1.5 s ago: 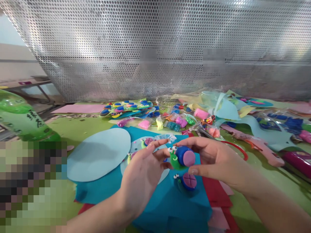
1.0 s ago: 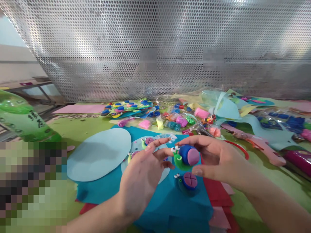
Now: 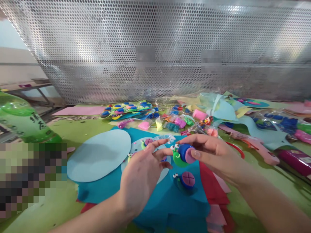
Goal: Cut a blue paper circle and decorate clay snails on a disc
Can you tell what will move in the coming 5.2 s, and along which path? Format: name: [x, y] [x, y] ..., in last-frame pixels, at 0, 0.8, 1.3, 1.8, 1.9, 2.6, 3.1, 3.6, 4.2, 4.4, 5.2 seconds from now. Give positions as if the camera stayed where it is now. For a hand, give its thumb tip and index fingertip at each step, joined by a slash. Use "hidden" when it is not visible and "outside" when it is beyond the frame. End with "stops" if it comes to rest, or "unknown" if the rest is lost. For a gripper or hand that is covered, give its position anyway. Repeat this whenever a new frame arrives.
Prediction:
left hand: [154, 141]/[168, 140] [153, 145]/[169, 141] [151, 144]/[170, 142] [152, 143]/[171, 141] [151, 142]/[171, 141] [148, 141]/[169, 141] [152, 143]/[172, 142] [157, 147]/[175, 142] [156, 148]/[176, 143] [152, 144]/[174, 143] [150, 143]/[173, 141]
right hand: [187, 150]/[180, 144] [185, 151]/[181, 145] [185, 155]/[181, 143] [185, 152]/[180, 143] [186, 151]/[180, 142] [187, 159]/[178, 139] [185, 158]/[178, 141] [186, 148]/[181, 145] [185, 149]/[181, 145] [186, 148]/[179, 142] [186, 146]/[179, 142]

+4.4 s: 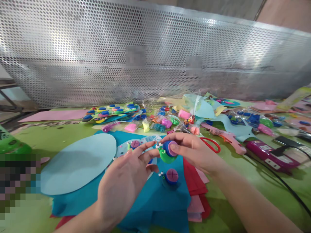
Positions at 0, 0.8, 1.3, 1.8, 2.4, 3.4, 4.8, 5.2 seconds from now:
right hand: [167, 147]/[161, 142] [167, 145]/[161, 142] [167, 142]/[159, 142] [164, 154]/[157, 141] [167, 145]/[159, 140] [171, 136]/[159, 140] [167, 148]/[159, 140] [165, 145]/[164, 147]

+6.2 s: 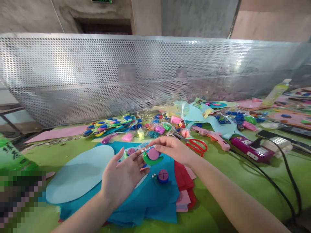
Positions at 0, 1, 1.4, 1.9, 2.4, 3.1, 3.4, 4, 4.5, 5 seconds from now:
green clay snail with blue and pink shell: [153, 155] [154, 152] [155, 151] [156, 151] [156, 150] [150, 160] [149, 161] [149, 167] [153, 166] [156, 151]
left hand: [129, 148]/[143, 150] [127, 148]/[143, 151] [126, 146]/[142, 150] [125, 147]/[145, 151] [126, 148]/[146, 150] [140, 151]/[145, 152] [144, 152]/[146, 151] [146, 155]/[143, 155] [140, 153]/[144, 155] [135, 149]/[140, 148]
right hand: [153, 146]/[147, 146] [152, 153]/[148, 143] [152, 152]/[148, 142] [153, 151]/[149, 142] [153, 148]/[149, 142] [152, 153]/[147, 149] [149, 159]/[144, 150] [149, 168]/[142, 155] [150, 158]/[145, 154] [154, 147]/[150, 147]

